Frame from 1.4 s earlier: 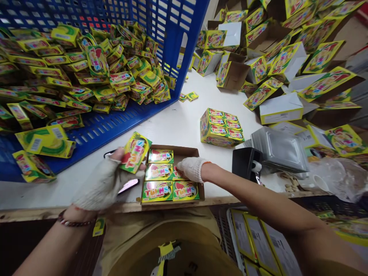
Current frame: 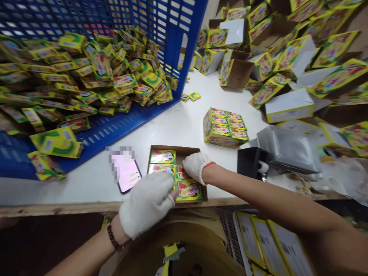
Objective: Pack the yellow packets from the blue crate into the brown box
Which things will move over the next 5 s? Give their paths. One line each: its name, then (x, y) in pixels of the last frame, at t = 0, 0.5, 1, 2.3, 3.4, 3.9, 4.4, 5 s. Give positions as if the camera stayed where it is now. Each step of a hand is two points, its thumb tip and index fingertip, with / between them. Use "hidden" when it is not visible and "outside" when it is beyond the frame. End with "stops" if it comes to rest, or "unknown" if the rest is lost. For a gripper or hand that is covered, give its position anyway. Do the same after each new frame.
yellow candy packet: (53, 140) (47, 137) hidden (181, 156) (183, 160) hidden hidden hidden
yellow candy packet: (46, 167) (46, 167) (46, 167) (46, 167) (46, 167) (151, 152) hidden hidden
left hand: (172, 186)/(166, 191) (76, 142)/(67, 143) unknown
right hand: (188, 172)/(189, 170) (183, 171)/(181, 165) (179, 152)/(176, 150) (187, 155)/(187, 155) (194, 152)/(193, 153) (165, 156)/(161, 155) unknown

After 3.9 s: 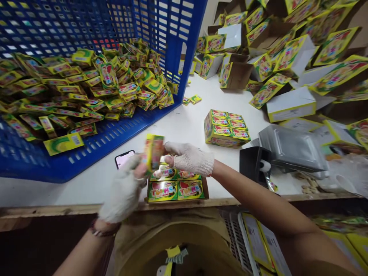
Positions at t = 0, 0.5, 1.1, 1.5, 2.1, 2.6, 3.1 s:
yellow candy packet: (154, 153) hidden hidden hidden (185, 156) (185, 156) hidden
yellow candy packet: (63, 143) (63, 143) (63, 143) (63, 143) (93, 127) (181, 136) (191, 153)
left hand: (143, 161)/(148, 153) (179, 182)/(175, 178) (195, 174)/(196, 164) (201, 180)/(194, 172) (102, 131)/(98, 126) (183, 143)/(176, 132) (181, 178)/(178, 178)

